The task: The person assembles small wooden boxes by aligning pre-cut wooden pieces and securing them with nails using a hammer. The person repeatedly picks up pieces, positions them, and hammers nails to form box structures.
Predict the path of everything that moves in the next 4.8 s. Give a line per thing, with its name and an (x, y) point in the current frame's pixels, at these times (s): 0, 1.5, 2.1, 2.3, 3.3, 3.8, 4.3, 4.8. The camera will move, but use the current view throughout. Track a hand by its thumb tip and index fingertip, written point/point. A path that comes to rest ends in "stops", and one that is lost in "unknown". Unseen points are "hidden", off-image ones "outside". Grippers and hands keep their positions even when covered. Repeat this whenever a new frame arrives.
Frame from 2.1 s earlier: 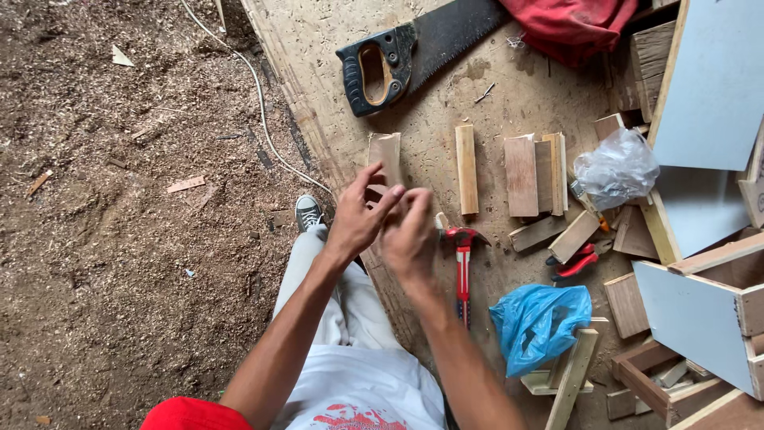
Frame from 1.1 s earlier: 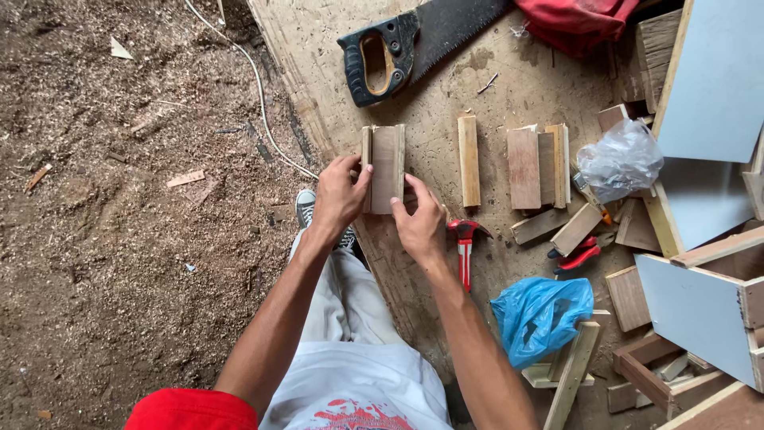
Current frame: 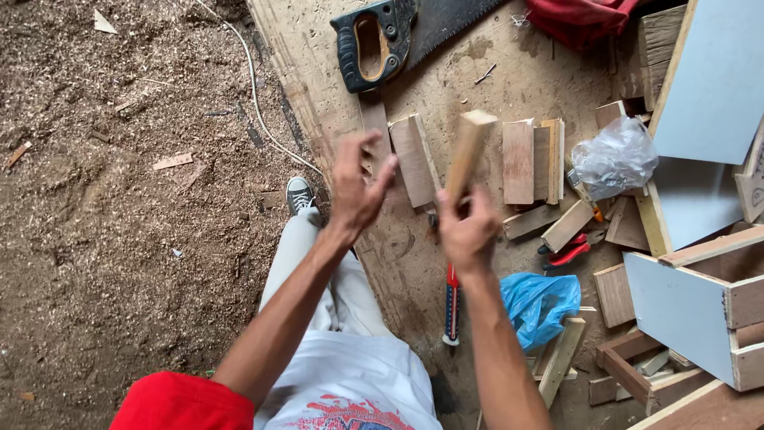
L-shaped wooden box section: (414, 160) (414, 160) (414, 160) (414, 160) (414, 160) (429, 166) (435, 160) (426, 161)
light tan wooden slat: (466, 161) (370, 145) stops
brown plywood piece: (531, 221) (548, 211) (519, 188) (511, 187) (512, 172) (495, 172) stops
brown wooden slat: (541, 164) (541, 164) (544, 168) (543, 167) (564, 197) (406, 172) (415, 157) (421, 164)
left hand: (391, 163)/(371, 135) (526, 214)/(517, 186) (512, 183)/(506, 181) (508, 181)/(499, 167) (526, 207)/(512, 162) (409, 181)/(411, 180) (418, 163)/(403, 138) (427, 161)/(415, 134)
right hand: (444, 195)/(456, 190) (503, 219)/(508, 214) (518, 194)/(529, 205) (516, 192)/(527, 205) (547, 216)/(565, 219) (446, 211)/(461, 200) (446, 197)/(458, 201) (436, 200)/(444, 206)

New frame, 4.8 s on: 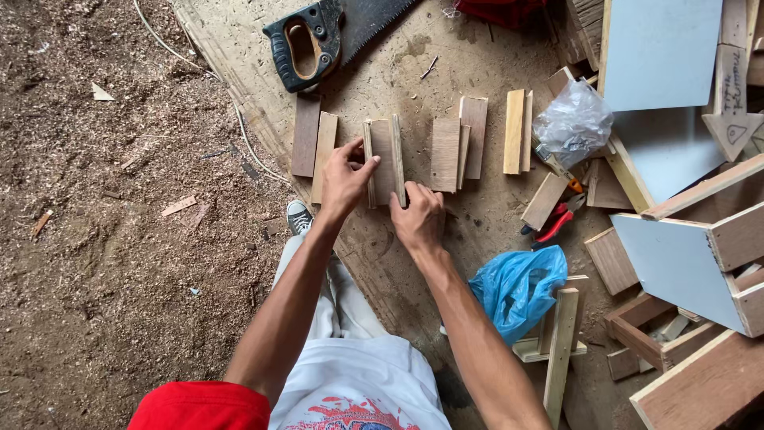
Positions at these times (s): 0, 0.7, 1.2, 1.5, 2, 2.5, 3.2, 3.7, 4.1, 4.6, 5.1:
L-shaped wooden box section: (387, 160) (382, 157) (375, 168) (376, 173) (379, 165) (385, 167) (391, 175) (400, 184) (399, 179) (395, 186) (396, 194)
brown wooden slat: (369, 161) (361, 161) (375, 172) (381, 177) (387, 190) (382, 192) (391, 199) (398, 207) (397, 206) (390, 210) (386, 216)
left hand: (377, 158)/(363, 135) (350, 148)/(349, 131) (372, 166)/(349, 131) (379, 167)/(358, 139) (383, 195)/(371, 145) (386, 208)/(376, 151) (391, 212)/(387, 154) (395, 219)/(398, 162) (394, 219)/(396, 157) (391, 224)/(394, 164) (387, 225)/(396, 167)
right hand: (392, 194)/(402, 198) (374, 198)/(377, 185) (369, 193)/(377, 184) (373, 197)/(377, 185) (388, 214)/(389, 200) (394, 208)/(396, 191) (388, 206)/(392, 185) (388, 210)/(394, 186) (386, 210)/(389, 195) (390, 212)/(389, 197) (389, 214)/(389, 204)

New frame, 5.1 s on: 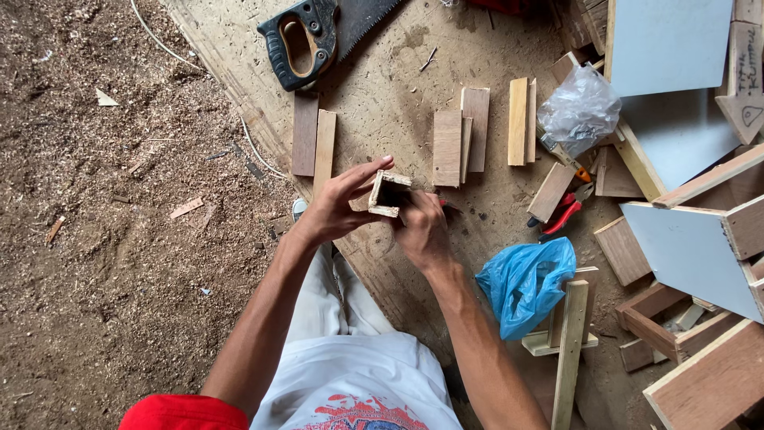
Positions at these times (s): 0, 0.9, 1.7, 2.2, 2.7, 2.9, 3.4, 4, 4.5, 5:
L-shaped wooden box section: (388, 186) (371, 181) (393, 151) (393, 150) (396, 150) (396, 151) (407, 145) (389, 140) (388, 169) (377, 180)
brown wooden slat: (384, 210) (369, 194) (393, 166) (391, 173) (395, 169) (394, 173) (404, 168) (403, 165) (373, 175) (367, 180)
left hand: (384, 219)/(390, 160) (354, 203)/(349, 165) (366, 185)/(347, 153) (359, 180)/(355, 130) (372, 180)/(370, 134) (378, 185)/(374, 132) (379, 145)/(379, 126) (386, 188)/(367, 142) (393, 194)/(373, 156) (376, 183)/(362, 155)
right hand: (388, 208)/(387, 198) (395, 210)/(397, 177) (420, 179)/(436, 156) (424, 179)/(425, 173) (423, 174)/(418, 165) (425, 173)/(416, 170) (423, 173)/(416, 163) (435, 211)/(453, 200) (388, 211)/(397, 174) (373, 209)/(390, 179)

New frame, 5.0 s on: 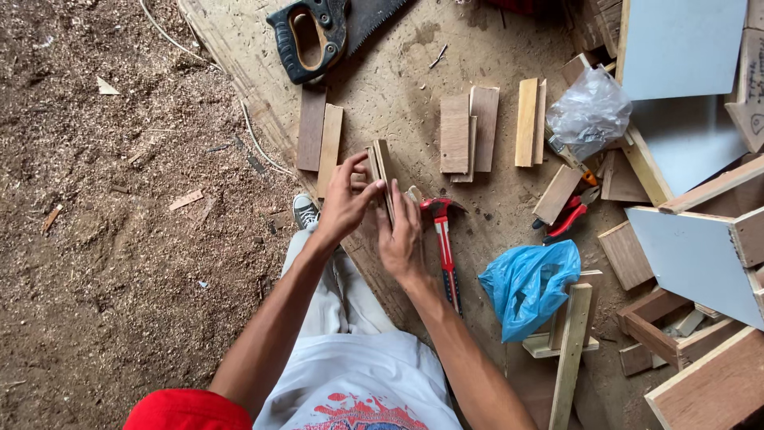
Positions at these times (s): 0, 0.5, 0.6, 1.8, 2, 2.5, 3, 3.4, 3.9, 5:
L-shaped wooden box section: (383, 177) (381, 177) (383, 181) (381, 173) (377, 137) (378, 80) stops
brown wooden slat: (374, 177) (370, 180) (373, 185) (383, 216) (381, 202) (376, 167) (381, 207) stops
left hand: (383, 181)/(368, 151) (393, 181)/(368, 148) (391, 184)/(368, 140) (403, 204)/(380, 186) (396, 163)/(379, 142) (388, 146)/(368, 109) (378, 198)/(362, 156) (373, 197)/(363, 169) (382, 180)/(385, 171) (381, 176)/(383, 168)
right hand: (379, 206)/(397, 176) (394, 197)/(395, 188) (394, 194)/(395, 185) (447, 64)/(446, 65) (448, 84)/(449, 65) (451, 95)/(451, 79) (437, 92)/(448, 84) (429, 96)/(438, 93) (386, 179)/(392, 175) (436, 235)/(452, 224)

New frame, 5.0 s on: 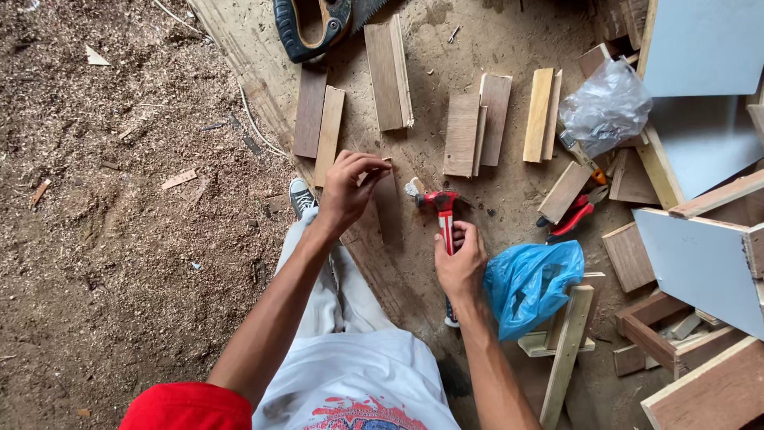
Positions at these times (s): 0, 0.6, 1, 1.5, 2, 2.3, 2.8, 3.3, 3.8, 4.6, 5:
red claw hammer: (448, 241) (446, 242) (446, 242) (447, 238) (427, 223) (419, 223) (419, 224) (447, 221) (453, 225) (450, 236) (451, 238)
left hand: (385, 174)/(388, 166) (386, 177)/(389, 167) (389, 176)/(388, 166) (387, 180)/(389, 170) (385, 178)/(386, 173) (381, 179)/(384, 172) (380, 179)/(383, 174) (383, 180)/(387, 168) (401, 178)/(393, 161) (397, 173)/(389, 172) (406, 190)/(395, 172)
right hand: (439, 236)/(455, 225) (436, 240)/(453, 226) (436, 239)/(452, 227) (436, 232)/(448, 222) (414, 214)/(418, 202) (408, 216)/(412, 202) (408, 217)/(413, 200) (428, 216)/(430, 204) (442, 220)/(438, 223) (434, 231)/(434, 231) (435, 234)/(433, 233)

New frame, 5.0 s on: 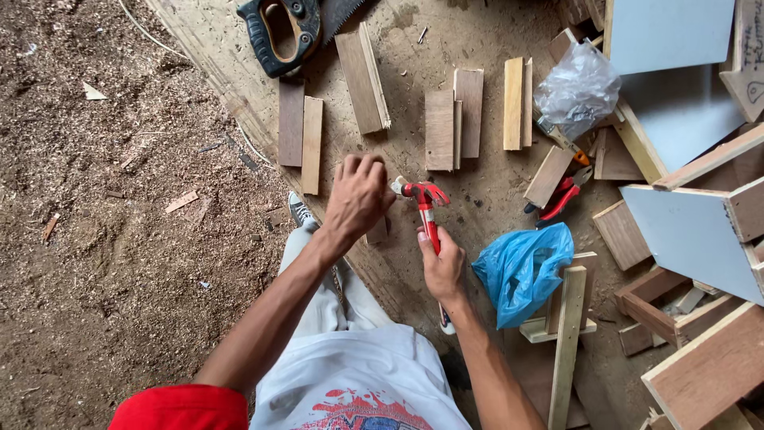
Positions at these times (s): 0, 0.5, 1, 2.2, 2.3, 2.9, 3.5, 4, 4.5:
brown wooden slat: (376, 215) (370, 204) (371, 204) (374, 202) (373, 204) (370, 199) (370, 202) stops
red claw hammer: (431, 235) (429, 237) (430, 237) (429, 232) (430, 233) (423, 214) (416, 209) stops
left hand: (389, 194)/(377, 177) (365, 194)/(373, 183) (374, 178)/(379, 172) (375, 180)/(376, 171) (376, 180)/(376, 172) (374, 176)/(373, 165) (368, 173)/(363, 161) stops
right hand: (421, 234)/(421, 232) (420, 235)/(420, 232) (420, 235)/(419, 232) (416, 235)/(414, 228) (417, 234)/(415, 227) (414, 220)/(414, 214) (406, 212)/(411, 205) (401, 218)/(408, 209) (405, 214)/(413, 206)

